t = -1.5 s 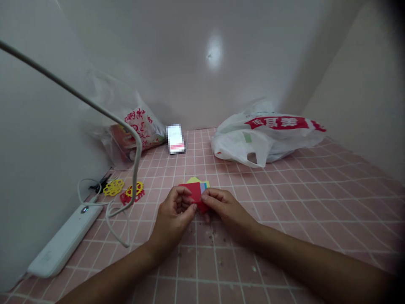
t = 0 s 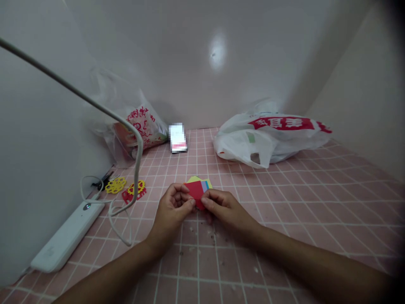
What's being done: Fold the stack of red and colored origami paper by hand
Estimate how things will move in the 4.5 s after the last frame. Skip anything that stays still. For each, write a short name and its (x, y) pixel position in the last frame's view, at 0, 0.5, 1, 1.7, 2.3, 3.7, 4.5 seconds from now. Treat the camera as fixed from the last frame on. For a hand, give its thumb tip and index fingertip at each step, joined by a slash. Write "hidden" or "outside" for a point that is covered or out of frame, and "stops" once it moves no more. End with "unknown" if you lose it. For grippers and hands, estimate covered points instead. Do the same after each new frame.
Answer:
left hand: (197, 199)/(187, 193) (198, 201)/(186, 197) (196, 195)/(192, 197) (202, 201)/(197, 208) (199, 197)/(199, 204) (197, 197)/(197, 201) (199, 199)/(196, 196)
right hand: (201, 197)/(205, 211) (199, 200)/(204, 213) (206, 195)/(204, 200) (202, 198)/(203, 206) (201, 199)/(206, 210) (201, 201)/(206, 208) (202, 202)/(203, 203)

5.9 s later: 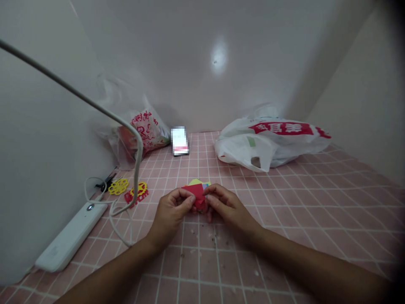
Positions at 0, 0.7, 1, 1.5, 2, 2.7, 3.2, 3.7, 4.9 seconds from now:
left hand: (197, 197)/(195, 201) (198, 197)/(196, 197) (201, 201)/(200, 207) (200, 198)/(197, 207) (200, 198)/(198, 208) (199, 199)/(196, 209) (200, 201)/(198, 209) (201, 205)/(198, 210) (204, 209)/(203, 213)
right hand: (205, 197)/(203, 197) (202, 203)/(207, 209) (204, 195)/(209, 204) (202, 199)/(208, 208) (201, 199)/(207, 208) (201, 204)/(209, 210) (199, 205)/(207, 212) (199, 206)/(204, 208) (201, 204)/(206, 213)

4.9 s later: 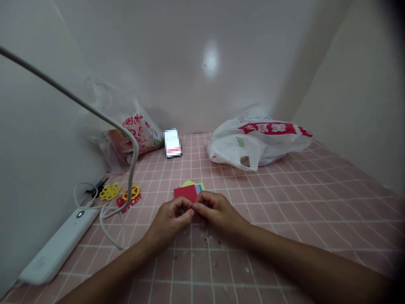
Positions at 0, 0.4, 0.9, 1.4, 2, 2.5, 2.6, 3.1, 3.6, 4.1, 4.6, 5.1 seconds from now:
small folded red origami paper: (193, 209) (194, 206) (192, 206) (192, 206) (192, 206) (192, 207) (192, 208) (191, 207) (191, 206) (190, 201) (190, 203) (191, 204)
left hand: (195, 210)/(195, 214) (194, 206)/(188, 210) (193, 206)/(185, 210) (191, 206)/(184, 209) (190, 206)/(184, 209) (191, 204)/(186, 210) (191, 204)/(186, 211) (191, 203)/(186, 211) stops
right hand: (191, 205)/(197, 213) (198, 193)/(199, 202) (195, 201)/(198, 205) (195, 200)/(197, 205) (194, 201)/(196, 207) (194, 202)/(199, 206) (194, 202)/(199, 206) (194, 204)/(197, 207) (193, 205)/(196, 206) (194, 208)/(194, 207) (194, 209)/(193, 208) (195, 209)/(194, 216)

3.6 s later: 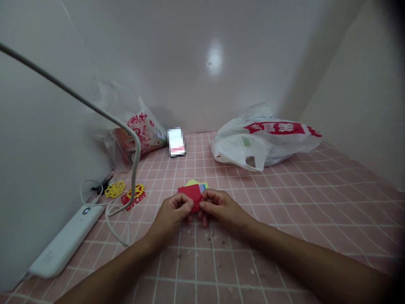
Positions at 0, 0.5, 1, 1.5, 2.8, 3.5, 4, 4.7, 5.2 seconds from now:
right hand: (198, 205)/(201, 206) (199, 208)/(198, 206) (199, 209)/(198, 208) (200, 209)/(198, 216) (198, 210)/(197, 215) (202, 211)/(195, 209) (198, 213)/(193, 209) (202, 199)/(199, 207) (196, 202)/(201, 209)

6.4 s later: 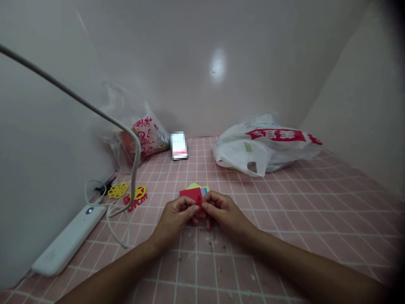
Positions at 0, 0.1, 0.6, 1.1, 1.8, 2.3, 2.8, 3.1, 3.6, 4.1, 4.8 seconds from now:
right hand: (199, 203)/(203, 208) (200, 202)/(204, 208) (199, 210)/(206, 209) (203, 199)/(206, 210) (205, 195)/(209, 205) (201, 201)/(206, 208) (199, 206)/(205, 211) (199, 204)/(204, 211) (200, 202)/(204, 209) (200, 205)/(206, 211) (197, 208)/(203, 209)

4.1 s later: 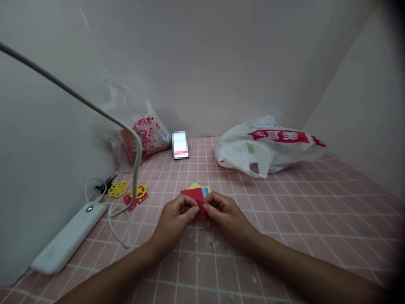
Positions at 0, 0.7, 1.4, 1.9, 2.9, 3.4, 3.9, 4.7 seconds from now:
left hand: (199, 208)/(196, 210) (198, 207)/(194, 208) (197, 201)/(191, 198) (197, 201)/(191, 195) (199, 203)/(196, 212) (200, 204)/(196, 213) (197, 201)/(192, 208) (199, 201)/(195, 213)

